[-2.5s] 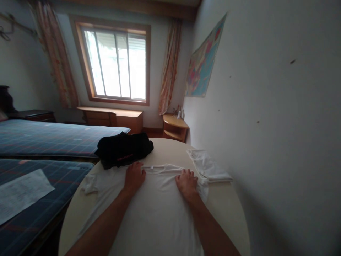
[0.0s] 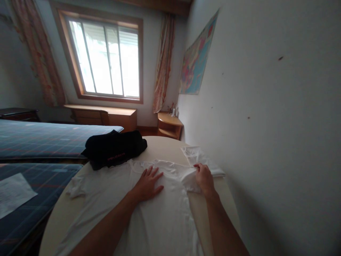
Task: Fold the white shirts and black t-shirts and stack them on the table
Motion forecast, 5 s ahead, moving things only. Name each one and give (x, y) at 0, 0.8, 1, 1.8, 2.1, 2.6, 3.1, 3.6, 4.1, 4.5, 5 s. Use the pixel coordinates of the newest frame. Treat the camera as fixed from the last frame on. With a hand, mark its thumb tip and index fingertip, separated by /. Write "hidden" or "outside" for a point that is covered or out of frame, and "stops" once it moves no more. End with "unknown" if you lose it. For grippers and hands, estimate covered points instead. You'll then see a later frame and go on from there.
left hand: (162, 187)/(164, 174) (158, 180)/(166, 174) (161, 180)/(165, 180) (160, 180)/(165, 181) (161, 180)/(165, 179) (155, 176)/(161, 172) (157, 178)/(162, 173) (161, 182)/(164, 173) (160, 185)/(164, 174) (160, 181)/(161, 171) (158, 173)/(158, 164)
right hand: (199, 168)/(195, 166) (176, 176)/(178, 178) (181, 198)/(180, 186) (182, 178)/(182, 181) (175, 175)/(176, 172) (168, 195)/(169, 190) (173, 188)/(172, 188) (167, 186)/(168, 175) (174, 167)/(176, 168) (175, 163)/(176, 162) (164, 177)/(168, 168)

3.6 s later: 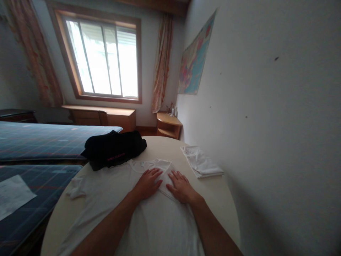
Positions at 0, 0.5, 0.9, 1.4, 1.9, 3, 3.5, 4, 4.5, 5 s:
white t-shirt: (147, 215) (145, 213) (146, 212) (146, 210) (151, 207) (154, 212) (153, 213) (150, 213) (151, 214) (148, 215)
left hand: (161, 181)/(164, 172) (160, 184)/(164, 174) (160, 180)/(161, 171) (158, 172)/(158, 163) (163, 167)/(165, 158) (168, 179)/(171, 174) (162, 169)/(166, 166) (167, 174)/(166, 169) (173, 170)/(174, 169) (166, 162)/(166, 162)
right hand: (167, 185)/(168, 174) (174, 166)/(176, 167) (175, 162)/(175, 162) (164, 176)/(167, 167) (170, 168)/(172, 162) (192, 183)/(191, 178) (172, 182)/(171, 176) (169, 204)/(161, 198) (169, 213)/(159, 208) (177, 214)/(167, 209)

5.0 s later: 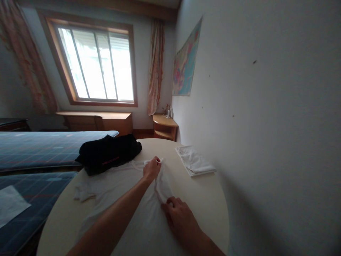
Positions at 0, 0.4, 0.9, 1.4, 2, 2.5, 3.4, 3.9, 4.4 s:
white t-shirt: (143, 215) (140, 215) (140, 214) (142, 210) (142, 208) (142, 207) (148, 209) (152, 201) (154, 199)
left hand: (160, 163)/(160, 162) (155, 162)/(159, 161) (154, 170)/(155, 164) (153, 171)/(157, 164) (152, 170)/(156, 163) (151, 170)/(154, 163) (135, 171)/(137, 168) (139, 165)/(139, 160) (158, 170)/(158, 164)
right hand: (169, 212)/(161, 208) (165, 205)/(155, 199) (161, 186)/(157, 185) (163, 160)/(161, 159) (158, 155)/(158, 155) (158, 157)/(156, 156) (163, 174)/(166, 165) (163, 168)/(166, 160) (161, 164)/(165, 157)

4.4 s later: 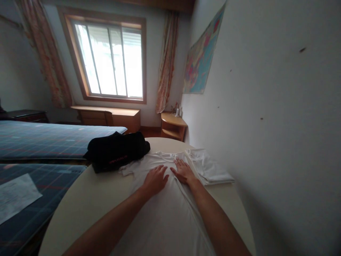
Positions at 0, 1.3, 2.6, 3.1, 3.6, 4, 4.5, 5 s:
white t-shirt: (161, 206) (169, 235) (166, 223) (167, 221) (167, 220) (167, 221) (167, 224) (168, 226)
left hand: (167, 175)/(168, 167) (174, 189)/(181, 185) (181, 198)/(180, 183) stops
right hand: (171, 168)/(174, 160) outside/(211, 238) (193, 189)/(196, 192) (196, 187)/(197, 189) (193, 178)/(194, 181) (198, 194)/(202, 201) (205, 212)/(206, 216) (208, 235)/(215, 242)

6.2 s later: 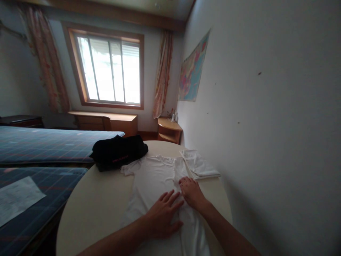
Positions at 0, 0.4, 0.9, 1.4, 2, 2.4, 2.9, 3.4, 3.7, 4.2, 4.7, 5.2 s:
white t-shirt: (164, 206) (163, 207) (158, 207) (158, 206) (158, 206) (158, 206) (158, 207) (158, 207) (158, 207) (156, 207) (158, 204) (159, 202)
left hand: (182, 228)/(186, 202) (192, 250)/(191, 217) (127, 175)/(124, 171) (128, 178)/(130, 176) (129, 173)/(129, 164) (130, 173)/(129, 166) (129, 177)/(130, 171) (126, 177)/(125, 171) (126, 172)/(126, 167) (127, 177)/(127, 171) (123, 175)/(121, 172) (125, 174)/(127, 162)
right hand: (181, 185)/(178, 183) (172, 176)/(173, 173) (167, 175)/(173, 169) (168, 175)/(173, 169) (168, 175)/(173, 169) (168, 175)/(173, 169) (168, 175)/(173, 169) (168, 175)/(173, 168) (166, 175)/(173, 169) (157, 183)/(164, 172) (151, 166)/(153, 160) (144, 167)/(147, 163)

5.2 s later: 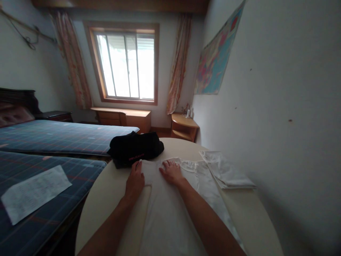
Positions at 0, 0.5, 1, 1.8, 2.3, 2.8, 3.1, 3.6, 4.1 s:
left hand: (141, 174)/(143, 161) (154, 174)/(161, 162) (160, 183)/(162, 167) (150, 184)/(152, 184) (151, 183)/(153, 184) stops
right hand: (160, 168)/(163, 163) (164, 155)/(161, 163) (169, 167)/(168, 164) (175, 176)/(176, 173) (164, 186)/(163, 183) (161, 165)/(162, 159) (161, 159)/(162, 158) (163, 165)/(161, 163) (161, 192)/(161, 190)

